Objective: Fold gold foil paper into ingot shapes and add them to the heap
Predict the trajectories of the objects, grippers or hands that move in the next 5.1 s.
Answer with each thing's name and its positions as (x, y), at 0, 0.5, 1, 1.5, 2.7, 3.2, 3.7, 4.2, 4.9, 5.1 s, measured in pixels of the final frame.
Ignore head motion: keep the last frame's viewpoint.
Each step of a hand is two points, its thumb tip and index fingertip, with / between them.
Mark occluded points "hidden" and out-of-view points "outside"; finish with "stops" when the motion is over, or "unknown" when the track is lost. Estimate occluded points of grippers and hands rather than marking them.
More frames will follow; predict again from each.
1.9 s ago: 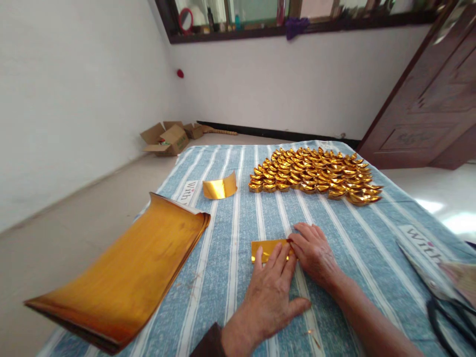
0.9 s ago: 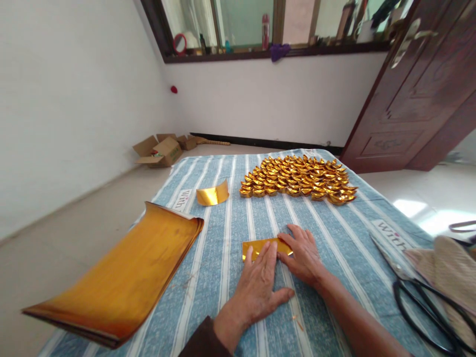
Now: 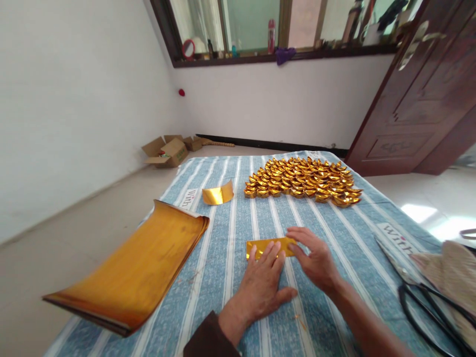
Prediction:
folded gold foil strip: (271, 248) (270, 249) (270, 249) (268, 250) (273, 251) (276, 248) (277, 246) (277, 246) (278, 244) (280, 243)
left hand: (296, 296)/(288, 255) (297, 296)/(289, 250) (269, 288)/(273, 261) (247, 280)/(252, 263) (255, 280)/(264, 275) (258, 274)/(265, 269) (262, 267)/(266, 263) (263, 266)/(265, 265) (260, 258)/(264, 263) (260, 256)/(263, 262)
right hand: (294, 244)/(285, 237) (288, 248)/(277, 244) (286, 248)/(277, 245) (286, 248)/(277, 247) (285, 249)/(282, 250) (266, 264)/(271, 269) (265, 264)/(269, 267) (270, 261)/(272, 270) (275, 258)/(274, 268) (276, 256)/(275, 265)

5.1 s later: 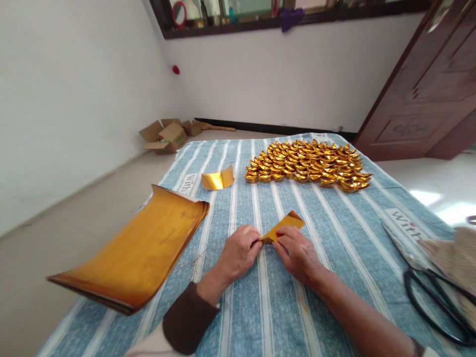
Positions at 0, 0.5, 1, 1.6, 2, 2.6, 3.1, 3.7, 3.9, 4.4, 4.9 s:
left hand: (260, 241)/(263, 247) (261, 239)/(259, 244) (260, 238)/(258, 244) (271, 250)/(275, 249) (275, 261)/(280, 257) stops

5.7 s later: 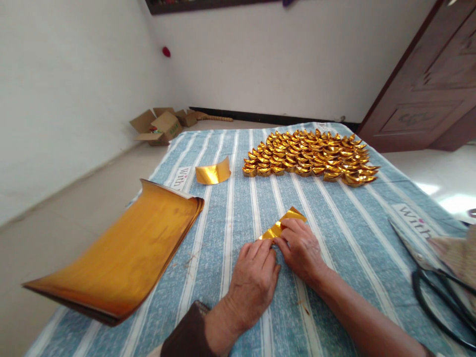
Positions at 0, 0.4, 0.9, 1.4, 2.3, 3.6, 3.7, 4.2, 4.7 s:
left hand: (278, 262)/(280, 258) (278, 261)/(280, 259) (277, 262)/(280, 258) (275, 261)/(277, 248) (278, 261)/(278, 243) stops

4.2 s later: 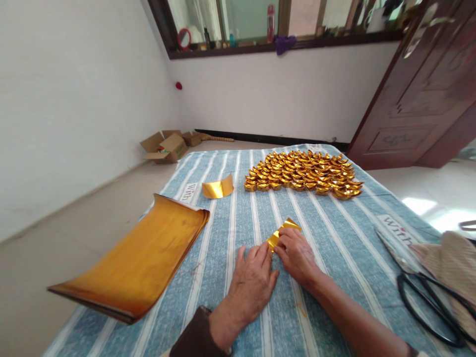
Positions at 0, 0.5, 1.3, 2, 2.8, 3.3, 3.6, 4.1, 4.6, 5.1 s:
left hand: (276, 269)/(275, 250) (276, 270)/(275, 251) (275, 270)/(275, 250) (267, 268)/(267, 253) (260, 265)/(259, 259) (281, 274)/(277, 247) stops

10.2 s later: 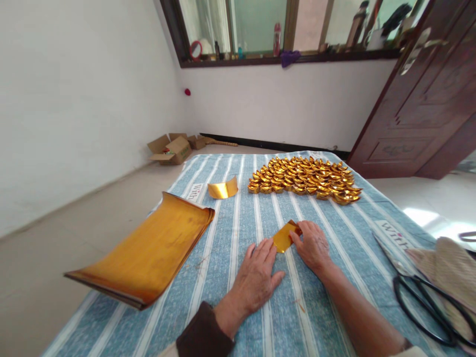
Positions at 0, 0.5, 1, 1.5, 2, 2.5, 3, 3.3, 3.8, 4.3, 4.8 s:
folded gold foil strip: (281, 239) (281, 238) (281, 239) (282, 239) (282, 241) (279, 244) (270, 249) (265, 248) (266, 251) (268, 265) (270, 261)
left hand: (282, 272)/(280, 248) (281, 275)/(278, 248) (280, 274)/(279, 249) (281, 274)/(279, 249) (279, 274)/(278, 248) (274, 268)/(275, 248) (263, 257)/(262, 247) (262, 255)/(258, 248) (256, 251)/(262, 244) unknown
right hand: (293, 232)/(293, 229) (293, 232)/(293, 229) (294, 232)/(295, 229) (294, 231)/(295, 226) (298, 230)/(296, 233) (296, 230)/(297, 239) (285, 243)/(287, 254) (282, 247)/(284, 258) (277, 247)/(285, 259) (268, 259)/(264, 241) (264, 264)/(262, 245)

